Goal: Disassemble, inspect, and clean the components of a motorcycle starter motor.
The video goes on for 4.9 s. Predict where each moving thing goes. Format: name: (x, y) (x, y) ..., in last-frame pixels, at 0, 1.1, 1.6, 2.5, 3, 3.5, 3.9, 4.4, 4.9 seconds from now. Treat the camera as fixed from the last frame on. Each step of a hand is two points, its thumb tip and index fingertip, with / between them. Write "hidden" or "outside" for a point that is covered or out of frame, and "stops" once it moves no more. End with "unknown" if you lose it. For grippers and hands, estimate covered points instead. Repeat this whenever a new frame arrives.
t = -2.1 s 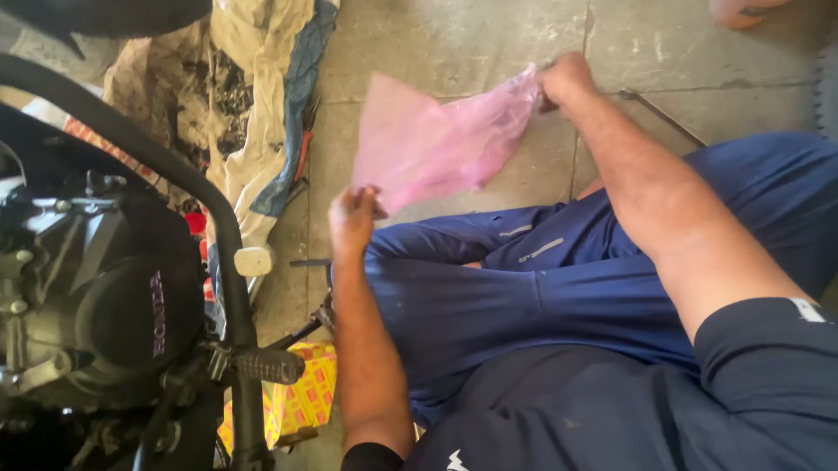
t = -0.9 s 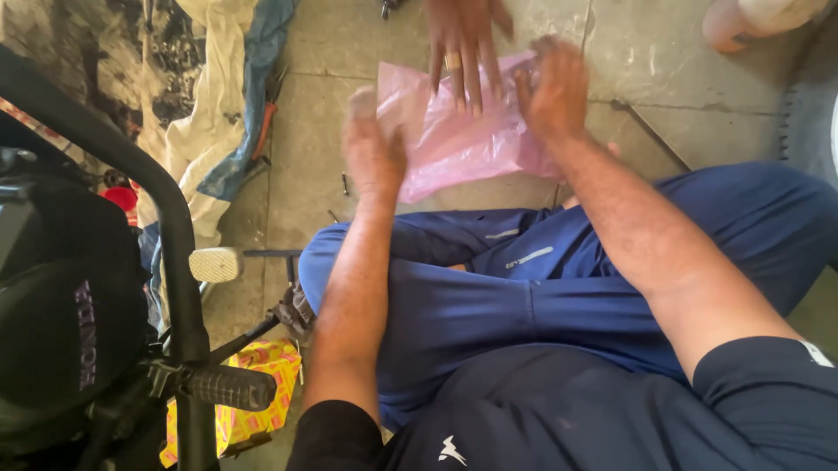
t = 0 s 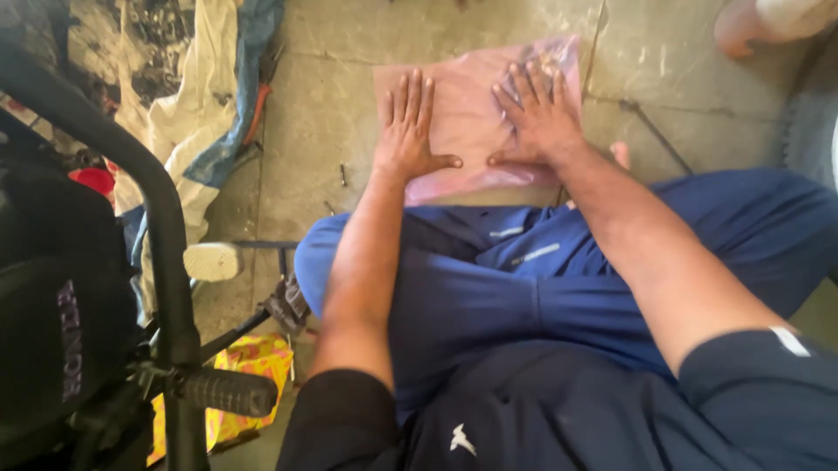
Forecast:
pink plastic bag: (474, 120) (446, 107) stops
grey metal starter motor: hidden outside outside (464, 146) (425, 114) (438, 120) (438, 124) (442, 124) (434, 127)
left hand: (456, 173)/(422, 88) (452, 140)/(427, 96) (452, 139)/(426, 97) (486, 182)/(474, 121) (451, 128)/(408, 95) (463, 138)/(426, 102) (464, 143)/(428, 105) (464, 149)/(431, 106) (452, 142)/(430, 112)
right hand: (488, 161)/(498, 80) (503, 15)/outside outside (495, 177)/(457, 127) (443, 131)/(450, 117) (449, 134)/(461, 120) (454, 135)/(459, 126) (457, 124)/(466, 116) (456, 135)/(461, 120)

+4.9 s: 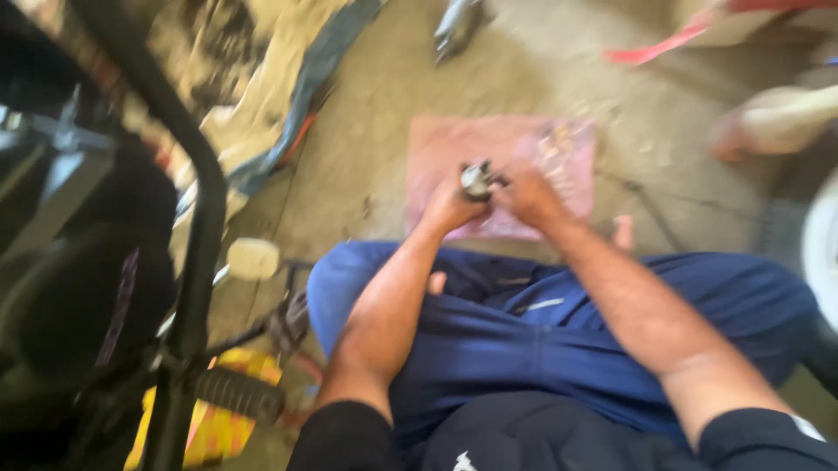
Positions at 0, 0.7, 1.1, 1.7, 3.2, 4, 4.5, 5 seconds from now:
grey metal starter motor: (475, 182) (487, 156) (482, 170) (490, 177) (496, 187) (502, 184) (496, 178) (489, 175)
left hand: (489, 198)/(472, 169) (502, 183)/(488, 143) (496, 194)/(475, 149) (504, 206)/(483, 161) (497, 197)/(492, 165) (514, 206)/(494, 163) (521, 203)/(494, 158) (516, 200)/(487, 154)
right hand: (495, 192)/(501, 180) (505, 160)/(512, 156) (512, 179)/(508, 162) (504, 180)/(516, 177) (509, 186)/(512, 181) (544, 144)/(539, 150) (539, 166)/(536, 163) (525, 174)/(526, 169)

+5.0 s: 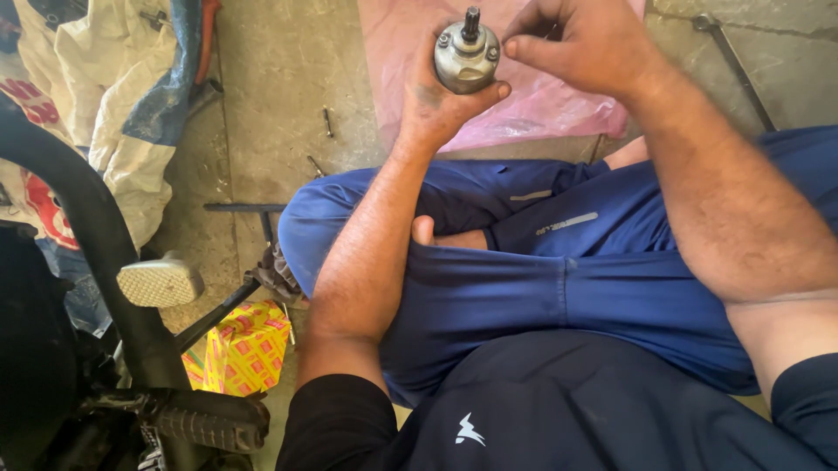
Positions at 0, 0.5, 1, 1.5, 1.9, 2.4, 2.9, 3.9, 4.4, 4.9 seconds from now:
grey metal starter motor: (466, 58) (478, 62) (420, 140) (481, 10) outside outside outside outside outside outside
left hand: (506, 88)/(460, 23) (500, 90)/(460, 30) (441, 160)/(408, 118) (515, 39)/outside (519, 29)/outside (524, 25)/outside (508, 36)/outside (495, 16)/outside (500, 32)/outside (430, 29)/outside
right hand: (513, 49)/(515, 39) (509, 63)/(520, 53) outside outside outside outside outside outside outside outside

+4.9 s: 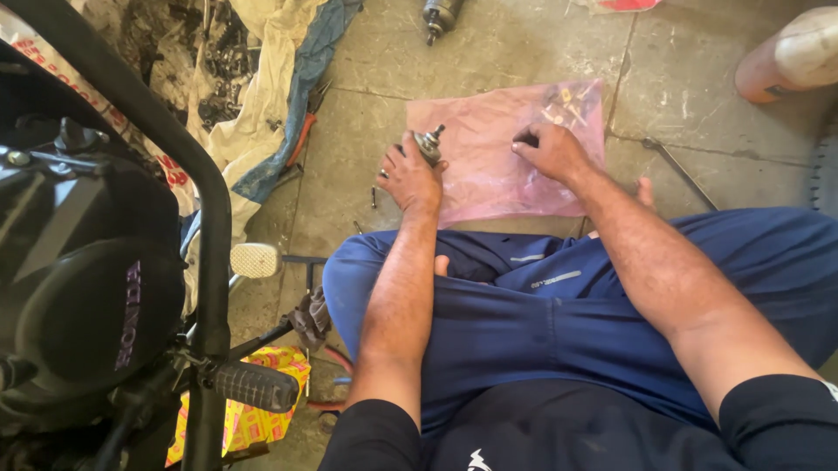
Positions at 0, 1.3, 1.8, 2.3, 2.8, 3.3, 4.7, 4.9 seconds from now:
grey metal starter motor: (422, 148) (410, 150) (405, 139) (403, 137) (395, 136) (380, 160) stops
tarnished metal starter motor: (441, 13) (441, 13) (441, 13) (441, 13) (454, 30) (477, 154) (467, 185) (464, 184)
left hand: (447, 167)/(407, 134) (431, 150)/(408, 135) (417, 124)/(403, 112) (427, 129)/(414, 119) (426, 127)/(418, 116) (490, 203)/(486, 124) (492, 209)/(482, 174) (490, 208)/(482, 172)
right hand: (516, 148)/(519, 143) (523, 143)/(527, 134) (511, 140)/(515, 134) (454, 17)/(432, 0) (468, 57)/(457, 8) (487, 184)/(484, 135) (497, 169)/(489, 160) (496, 174)/(500, 156)

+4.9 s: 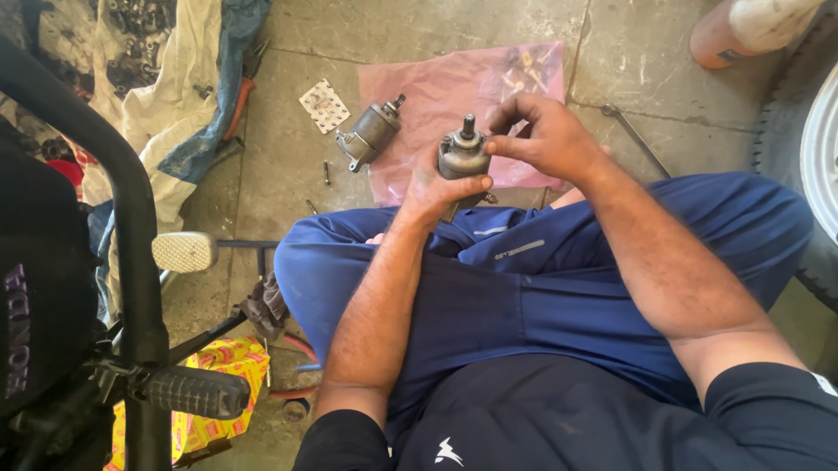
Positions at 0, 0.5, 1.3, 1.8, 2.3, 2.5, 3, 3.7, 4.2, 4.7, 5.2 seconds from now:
tarnished metal starter motor: (463, 157) (470, 160) (469, 162) (469, 163) (466, 162) (469, 166) (441, 160) (435, 155) (435, 160) (437, 157) (466, 164)
starter motor end cap: hidden (468, 199) (468, 206) (468, 204) (462, 204) (456, 199) (443, 190) (446, 183) (454, 190) (457, 187) hidden
long dark through bolt: (484, 139) (488, 138) (484, 141) (483, 143) (483, 134) (521, 92) (614, 25) (602, 43) (643, 59) (535, 93) hidden
silver ring spanner: hidden hidden hidden hidden hidden hidden hidden outside (601, 92) stops
left hand: (489, 182)/(478, 144) (487, 184)/(483, 147) (480, 185)/(486, 151) (479, 184)/(484, 153) (483, 183)/(474, 156) (487, 187)/(469, 152) (459, 168)/(443, 144) (453, 148)/(442, 134) (467, 165)/(451, 144) (466, 162)/(452, 143) (490, 183)/(467, 140)
right hand: (492, 146)/(495, 127) (498, 141)/(488, 117) (493, 145)/(483, 120) (487, 150)/(481, 128) (488, 134)/(485, 125) (545, 62)/(538, 65) outside outside/(597, 36) (624, 68)/(630, 63) (525, 96)/(527, 82) (476, 166)/(478, 139)

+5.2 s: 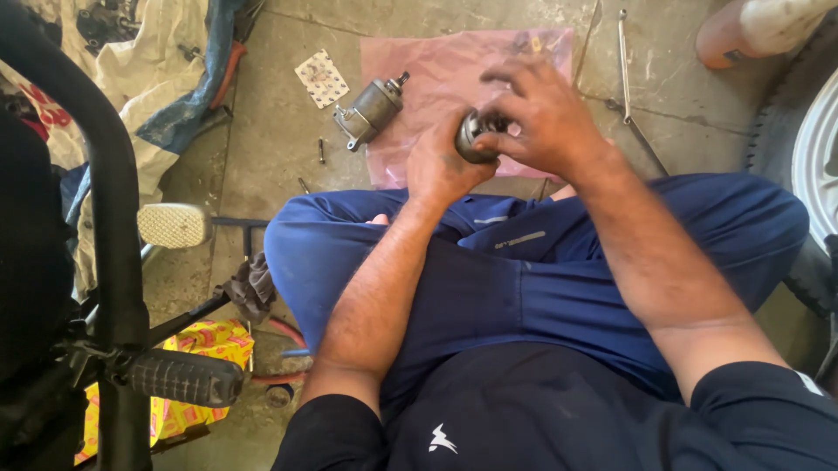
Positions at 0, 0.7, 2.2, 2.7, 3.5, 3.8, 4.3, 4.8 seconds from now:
tarnished metal starter motor: (477, 137) (483, 139) (450, 126) (442, 109) (446, 123) (352, 114) (388, 113) (396, 122)
starter motor end cap: hidden hidden (459, 162) (473, 129) (484, 132) (518, 115) (538, 120) (534, 123)
long dark through bolt: (479, 128) (480, 123) (545, 62) (541, 83) (541, 83) hidden hidden hidden
left hand: (495, 161)/(472, 113) (506, 167)/(483, 113) (412, 109)/(467, 115) (417, 121)/(397, 80) (461, 119)/(425, 85) (344, 100)/(329, 88) (367, 96)/(372, 82) (363, 95)/(387, 93)
right hand: (483, 141)/(487, 111) (486, 130)/(493, 115) (534, 78)/(558, 55) (456, 169)/(451, 89) (467, 163)/(460, 111) (502, 148)/(507, 85) (545, 162)/(516, 87) (542, 165)/(514, 94)

